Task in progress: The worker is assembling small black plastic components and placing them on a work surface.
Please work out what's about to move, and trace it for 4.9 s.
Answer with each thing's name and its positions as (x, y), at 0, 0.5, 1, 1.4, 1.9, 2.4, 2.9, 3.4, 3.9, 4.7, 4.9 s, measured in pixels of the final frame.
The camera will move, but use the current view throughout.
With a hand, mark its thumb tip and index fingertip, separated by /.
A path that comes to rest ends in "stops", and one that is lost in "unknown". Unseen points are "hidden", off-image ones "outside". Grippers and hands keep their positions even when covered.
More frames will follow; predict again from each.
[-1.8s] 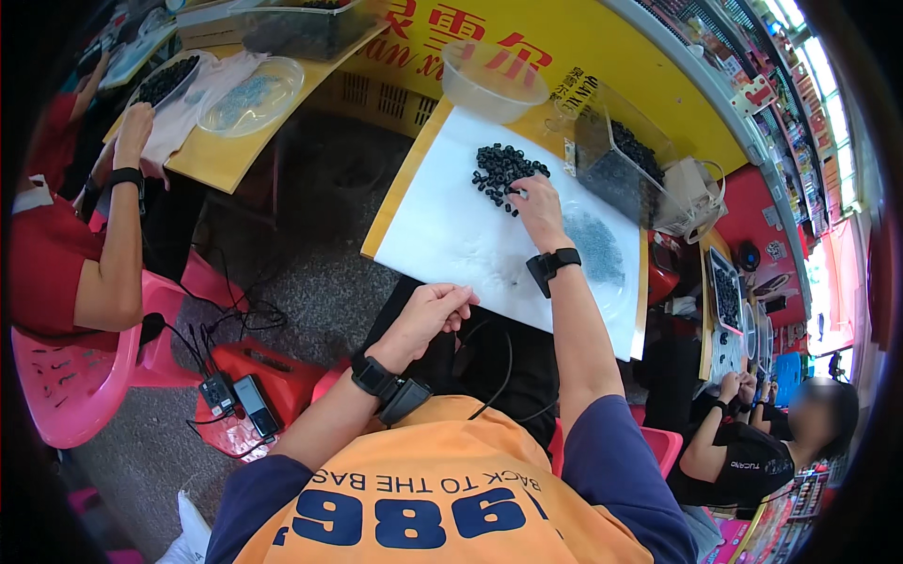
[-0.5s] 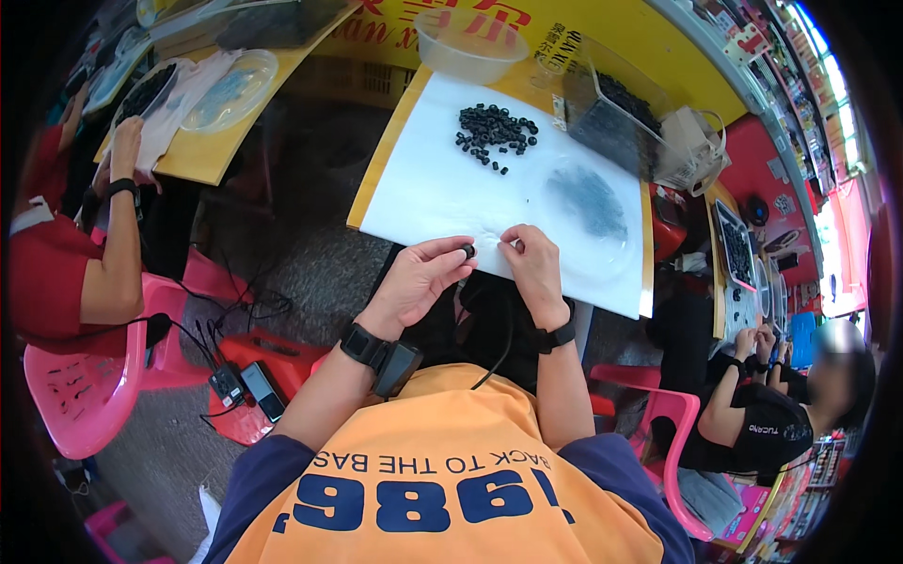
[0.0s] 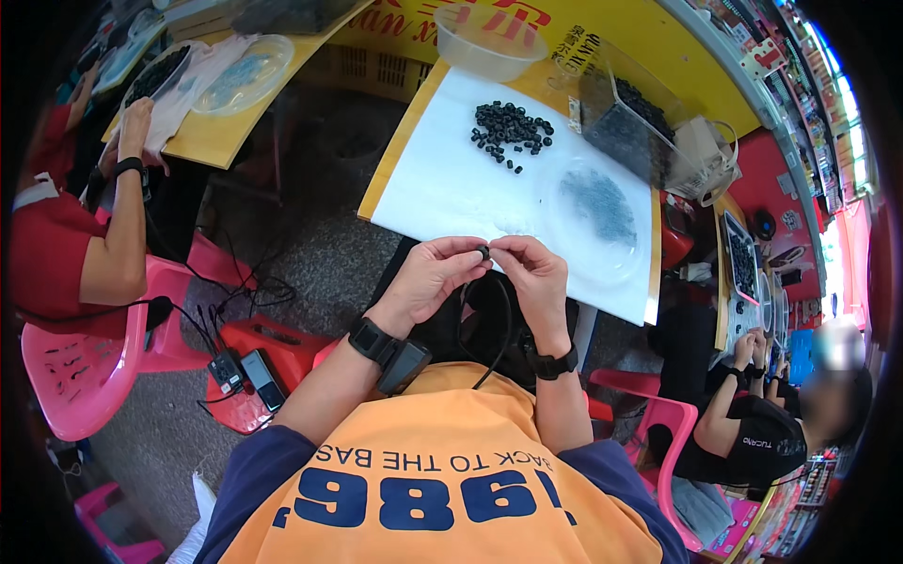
black plastic cap: (483, 252) (471, 237) (469, 234) (475, 240) (480, 249) (481, 252) (474, 247) (490, 231) (506, 227) stops
small black plastic insert: (518, 169) (518, 169) (527, 170) (516, 232) (509, 243) (510, 250) (511, 244) (507, 226) (521, 225) hidden hidden
left hand: (472, 253)/(482, 241) (460, 240)/(468, 228) (456, 236)/(463, 226) (460, 241)/(469, 231) (465, 249)/(476, 239) (466, 251)/(477, 243) (462, 246)/(472, 239) (478, 229)/(488, 221) (493, 223)/(501, 219) (496, 225)/(504, 218) (499, 229)/(507, 222)
right hand: (497, 253)/(496, 244) (511, 223)/(504, 208) (517, 174)/(521, 169) (520, 239)/(517, 221) (521, 248)/(513, 233) (520, 252)/(511, 240) (518, 250)/(516, 240) (507, 240)/(509, 230) (519, 239)/(521, 231) (514, 239)/(518, 232) (512, 245)/(513, 230)

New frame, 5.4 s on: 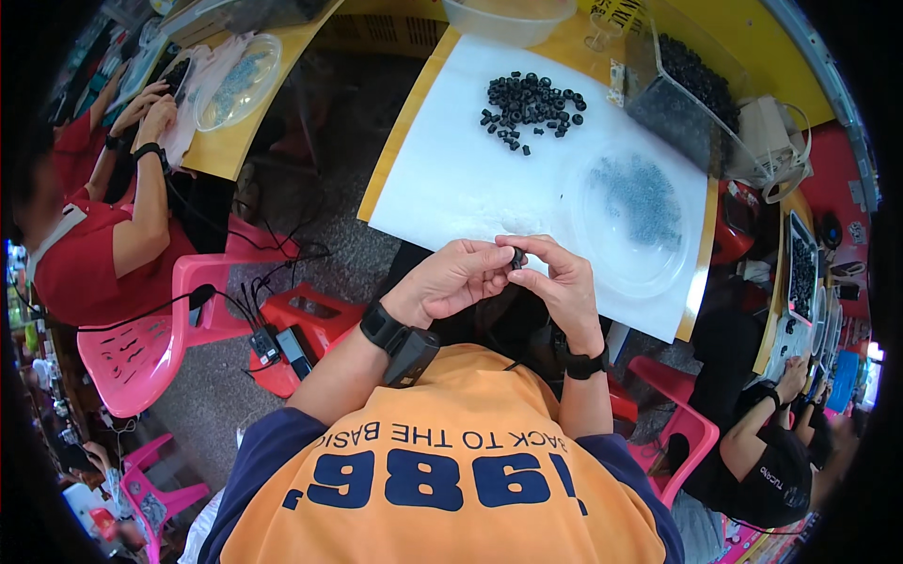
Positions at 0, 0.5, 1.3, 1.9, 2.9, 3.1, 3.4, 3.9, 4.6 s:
black plastic cap: (516, 258) (505, 248) hidden hidden (515, 264) (516, 264) (656, 106) hidden hidden
left hand: (502, 250)/(515, 257) (496, 248)/(505, 254) (500, 259)/(502, 245) (496, 266)/(499, 245) (504, 253)/(494, 281) (503, 253)/(500, 281) (491, 234)/(507, 251) (493, 145)/(493, 137) (531, 134)/(529, 117)
right hand: (510, 277)/(506, 242) (497, 262)/(499, 236) (457, 215)/(459, 171) (445, 234)/(424, 206) (507, 278)/(511, 251) (511, 276)/(511, 253) (666, 128)/(647, 110) (646, 283)/(636, 262) (641, 272)/(644, 255)

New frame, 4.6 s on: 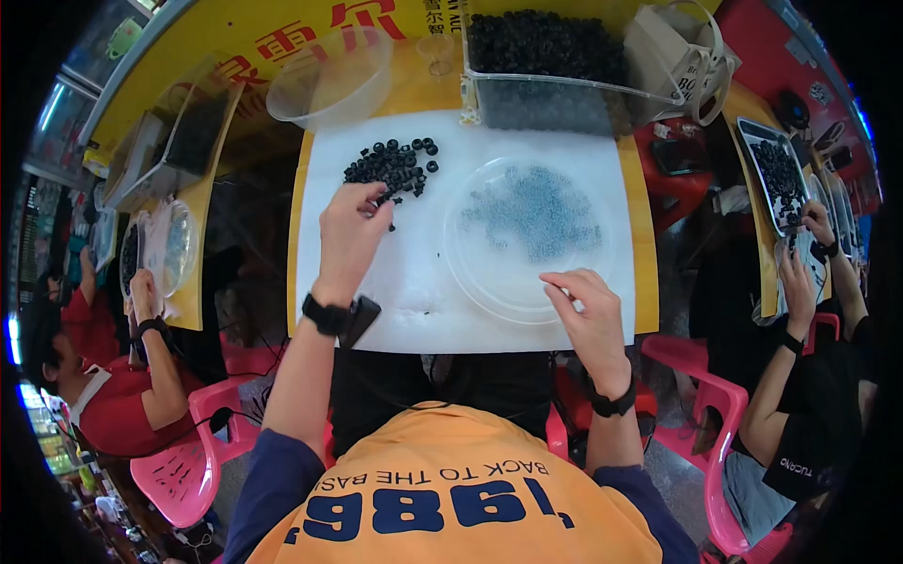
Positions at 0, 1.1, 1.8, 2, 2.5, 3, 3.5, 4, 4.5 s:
black plastic cap: (380, 200) (404, 275) (414, 314) (407, 324) (384, 332) (373, 316) (381, 322) (378, 325) (388, 337)
small black plastic insert: hidden (388, 227) (388, 227) (388, 227) (388, 227) (394, 254) (375, 329) (377, 332) hidden
left hand: (386, 210)/(380, 194) (409, 286)/(406, 270) (404, 321)/(409, 299) (405, 330)/(409, 310) (373, 338)/(382, 319) (361, 324)/(370, 305) (369, 329)/(377, 310) (371, 327)/(381, 309) (378, 334)/(390, 319)
right hand: (552, 294)/(549, 274) (536, 281)/(540, 270) (420, 324)/(423, 312) (416, 335)/(420, 324) (386, 277)/(385, 254) (401, 258)/(398, 244) (387, 335)/(383, 321) (388, 340)/(388, 328) (392, 353)/(387, 327)

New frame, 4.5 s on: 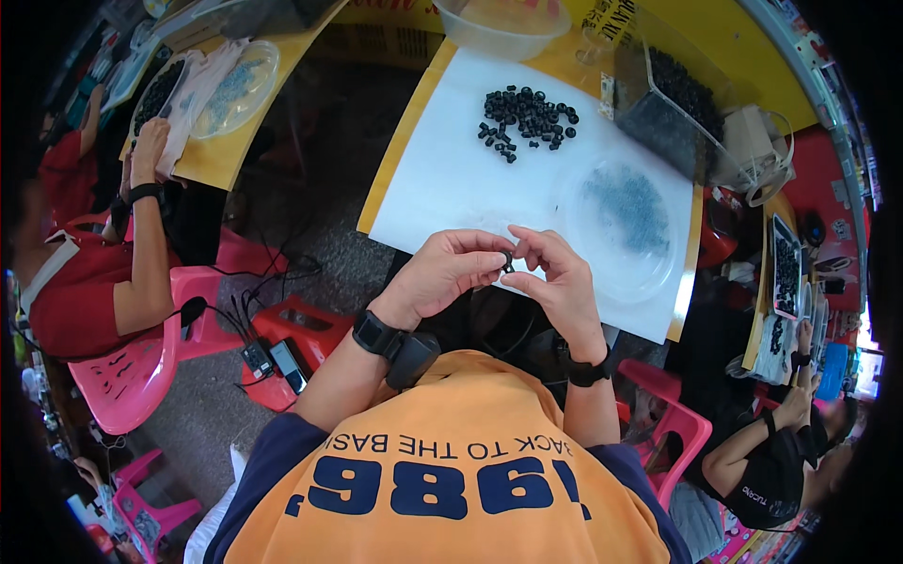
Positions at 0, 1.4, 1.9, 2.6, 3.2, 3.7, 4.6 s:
black plastic cap: (506, 261) (517, 259) hidden hidden (529, 281) hidden hidden
left hand: (497, 254)/(510, 245) (510, 266)/(515, 253) (499, 270)/(504, 259) (503, 269)/(508, 260) (515, 268)/(506, 289) (483, 227)/(506, 238) (490, 234)/(503, 234)
right hand: (506, 278)/(510, 251) (522, 229)/(523, 209) (458, 235)/(446, 202) (486, 213)/(469, 193) (519, 290)/(526, 268) (689, 127)/(668, 114) (521, 241)/(520, 218)

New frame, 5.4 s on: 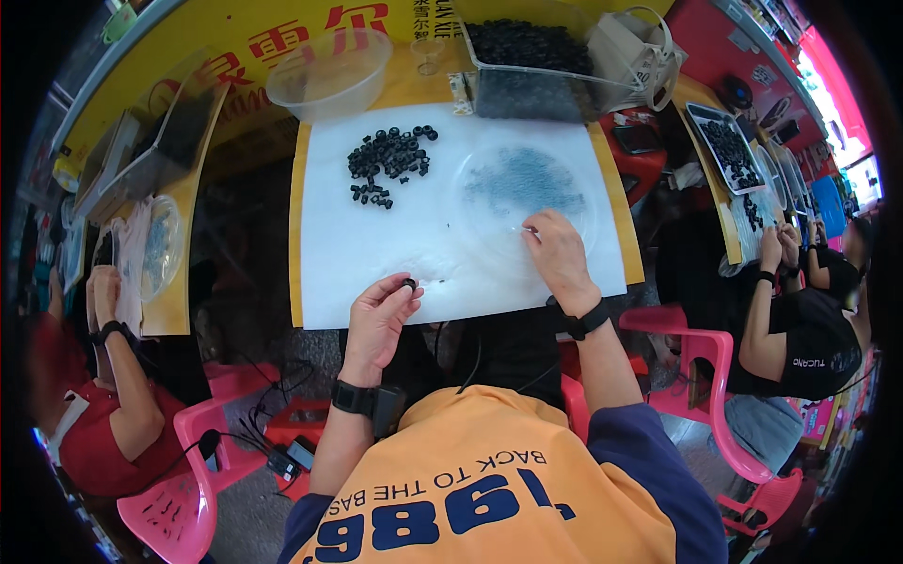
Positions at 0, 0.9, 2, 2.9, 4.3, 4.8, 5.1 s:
black plastic cap: (409, 285) (428, 296) (386, 291) (405, 282) (417, 299) stops
small black plastic insert: hidden hidden (395, 198) (411, 284) hidden hidden hidden
left hand: (405, 291)/(406, 277) (422, 307)/(425, 287) (371, 298)/(381, 283) (391, 286)/(400, 272) (403, 296)/(414, 285) (405, 301)/(420, 303) (406, 301)/(420, 302)
right hand: (529, 235)/(529, 226) (447, 301)/(447, 294) (398, 200)/(403, 196) (419, 288)/(416, 277) (418, 313)/(409, 286) stops

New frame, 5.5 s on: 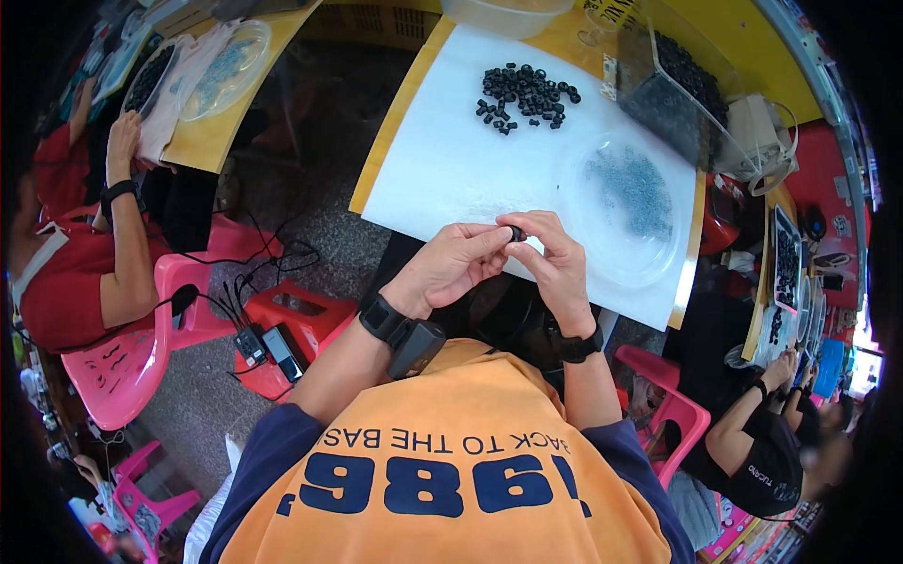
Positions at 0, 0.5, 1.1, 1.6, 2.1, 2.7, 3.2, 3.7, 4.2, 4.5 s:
black plastic cap: hidden hidden hidden hidden (568, 118) (506, 239) (513, 230) (528, 235) (512, 257) (487, 214)
left hand: (500, 227)/(511, 243) (502, 231)/(512, 248) (492, 231)/(510, 249) (273, 561)/(157, 443) unknown
right hand: (508, 247)/(507, 222) (508, 253)/(503, 220) (507, 254)/(499, 230) (687, 96)/(661, 85) (562, 121)/(564, 113) (527, 249)/(531, 229) (608, 228)/(613, 224) (551, 247)/(553, 241) (521, 257)/(521, 234) (551, 151)/(545, 140)

